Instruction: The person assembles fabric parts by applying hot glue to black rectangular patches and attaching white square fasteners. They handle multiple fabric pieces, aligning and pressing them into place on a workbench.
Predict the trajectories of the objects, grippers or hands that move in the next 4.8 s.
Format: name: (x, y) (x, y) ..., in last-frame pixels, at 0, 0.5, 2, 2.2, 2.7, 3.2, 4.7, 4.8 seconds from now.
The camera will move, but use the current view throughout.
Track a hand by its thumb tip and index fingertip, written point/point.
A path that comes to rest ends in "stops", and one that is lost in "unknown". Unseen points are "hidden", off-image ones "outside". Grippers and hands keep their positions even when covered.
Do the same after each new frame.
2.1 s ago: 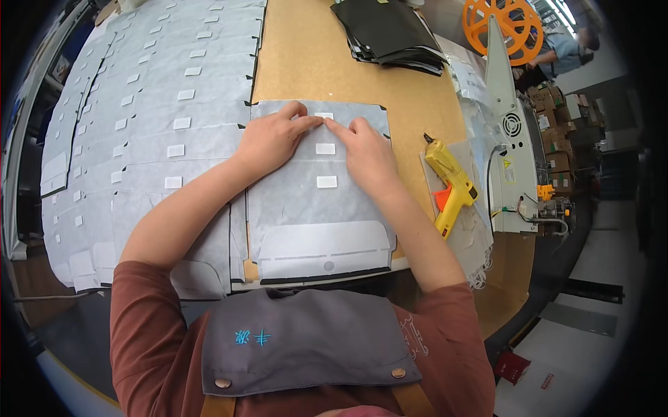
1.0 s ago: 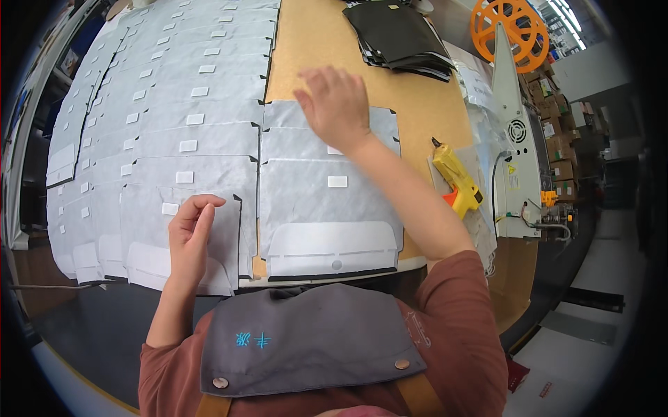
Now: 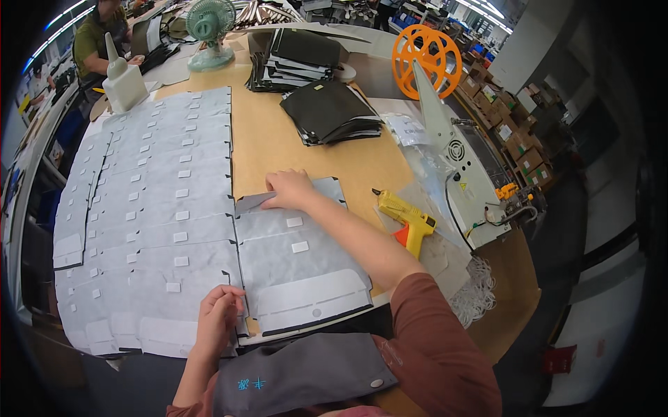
bunch of gray fabric panels with white squares: (300, 256) (296, 253) (67, 280) (71, 281) stops
gray and black fabric panel with black patch: (328, 107) (328, 107) (328, 107) (328, 107) (328, 107) (321, 109) (263, 233) (267, 235)
left hand: (230, 296)/(240, 294) (249, 271)/(238, 251) (49, 273)/(47, 267) (50, 275)/(47, 267) (143, 248)/(141, 243) (210, 314)/(212, 315) (227, 278)/(227, 270) (225, 278)/(224, 270)
right hand: (265, 210)/(274, 191) (289, 189)/(287, 184) (287, 217)/(283, 210) (290, 216)/(286, 210) (280, 217)/(277, 211) (337, 132)/(337, 106) (320, 202)/(309, 198) (330, 214)/(319, 209)

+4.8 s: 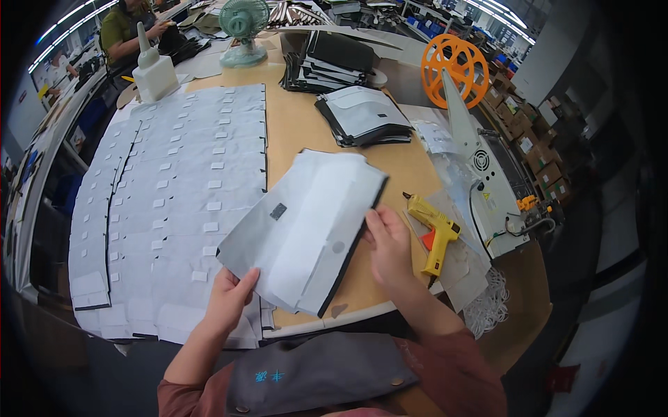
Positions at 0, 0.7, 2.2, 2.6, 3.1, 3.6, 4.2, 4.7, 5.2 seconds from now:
gray and black fabric panel with black patch: (305, 229) (300, 263) (292, 241) (292, 241) (292, 241) (292, 241) (292, 241) (296, 233) (303, 210)
gray and black fabric panel with black patch: (363, 109) (368, 112) (243, 141) (308, 308) (301, 315) (303, 302) (302, 300) (309, 294) (319, 278)
left hand: (257, 269)/(255, 261) (244, 257)/(228, 222) (203, 261)/(241, 259) (238, 295)/(257, 291) (250, 301)/(254, 292) (256, 289)/(248, 268) (247, 282)/(234, 257) (247, 237)/(233, 235) (252, 237)/(242, 217)
right hand: (368, 212)/(357, 207) (370, 151)/(375, 138) (310, 106)/(297, 100) (343, 212)/(332, 214) (351, 268)/(355, 240) (354, 255)/(351, 242) (355, 246)/(360, 221) (329, 216)/(340, 207) (349, 220)/(354, 203)

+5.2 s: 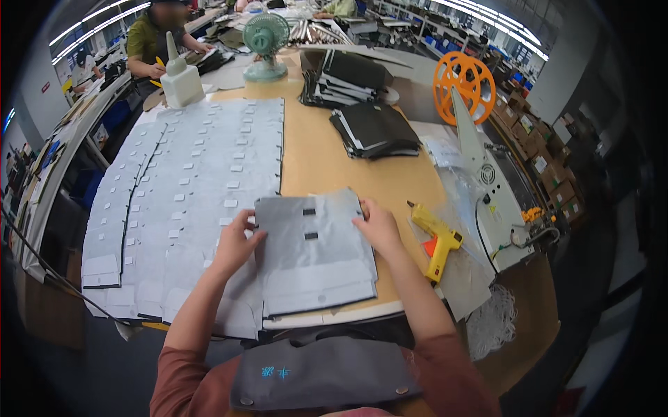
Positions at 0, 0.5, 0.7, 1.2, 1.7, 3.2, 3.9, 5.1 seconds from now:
gray and black fabric panel with black patch: (310, 212) (312, 213) (312, 213) (312, 213) (312, 213) (312, 213) (312, 213) (324, 202)
gray and black fabric panel with black patch: (316, 266) (312, 243) (312, 243) (312, 243) (312, 243) (312, 243) (312, 243) (325, 222)
gray and black fabric panel with black patch: (378, 126) (378, 126) (377, 125) (374, 125) (385, 83) (322, 283) (321, 284) (332, 276)
left hand: (261, 235)/(253, 216) (247, 250)/(246, 244) (245, 264)/(247, 259) (243, 263)/(246, 259) (245, 269)/(249, 265) (273, 281)/(270, 265) (267, 271)/(255, 243) (282, 227)/(272, 206)
right hand: (353, 225)/(358, 210) (369, 151)/(374, 140) (360, 145)/(370, 126) (361, 147)/(368, 130) (396, 72)/(392, 59) (383, 312)/(379, 305) (382, 303)/(392, 281) (367, 229)/(381, 212)

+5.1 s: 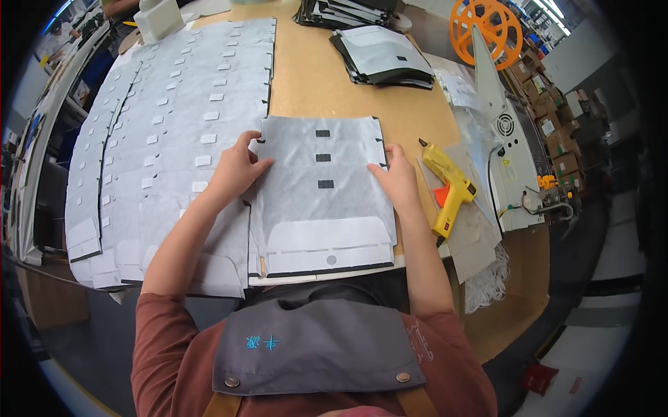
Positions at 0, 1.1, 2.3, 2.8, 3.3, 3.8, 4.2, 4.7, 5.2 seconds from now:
yellow hot glue gun: (451, 183) (447, 177) (604, 241) (413, 217) (398, 214) stops
left hand: (270, 163)/(259, 138) (395, 225)/(408, 213) (332, 240)/(342, 231) (281, 229)/(297, 217) stops
right hand: (370, 166)/(388, 148) (437, 199)/(443, 199) (583, 273)/(590, 220) (406, 255)/(402, 215) (392, 246)/(388, 215) stops

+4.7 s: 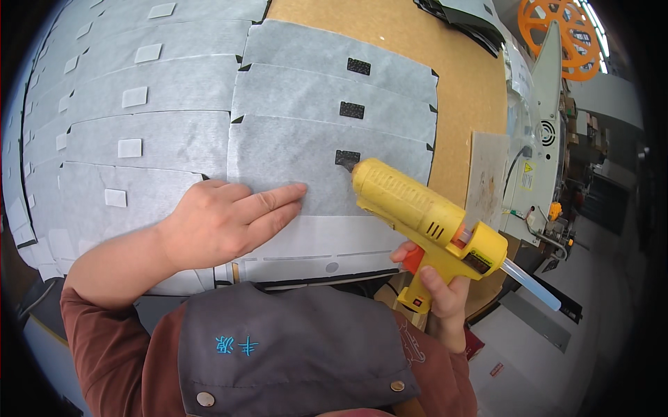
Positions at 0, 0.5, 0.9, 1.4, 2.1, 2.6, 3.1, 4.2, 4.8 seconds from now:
right hand: (421, 272)/(423, 226) (418, 268)/(421, 223) (422, 265)/(422, 223) (433, 263)/(425, 229) (420, 265)/(420, 221) (425, 272)/(426, 231) (425, 263)/(425, 223) (418, 270)/(419, 228) (424, 272)/(425, 230)

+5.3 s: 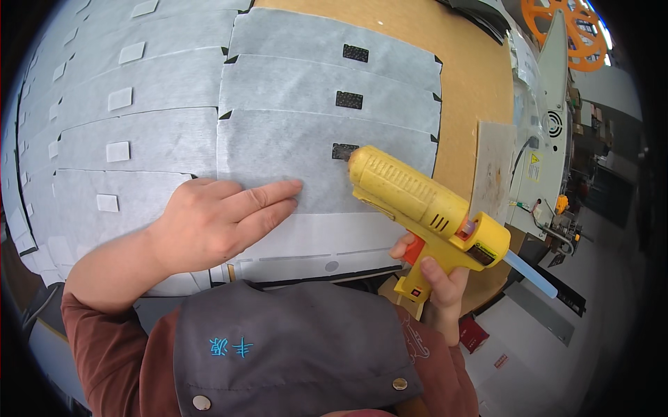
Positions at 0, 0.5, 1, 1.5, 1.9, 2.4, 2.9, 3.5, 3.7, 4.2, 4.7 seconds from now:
yellow hot glue gun: (431, 213) (443, 213) (440, 216) (432, 214) (437, 220) (443, 218) (442, 219) (433, 208) (430, 215) (469, 205) (491, 195)
left hand: (262, 213)/(278, 202) (262, 212)/(279, 202) (262, 211)/(279, 202) (263, 212)/(279, 202) (263, 212)/(280, 202) (264, 212)/(281, 202) (263, 211)/(280, 201) (262, 210)/(279, 201) (262, 211)/(279, 201) (262, 211)/(280, 201) (271, 212)/(295, 197)
right hand: (421, 263)/(423, 215) (432, 260)/(433, 219) (431, 264)/(432, 219) (424, 263)/(425, 217) (427, 268)/(430, 223) (433, 264)/(434, 221) (432, 266)/(432, 221) (425, 258)/(424, 213) (427, 262)/(421, 219) (479, 241)/(452, 215) (500, 207)/(478, 210)

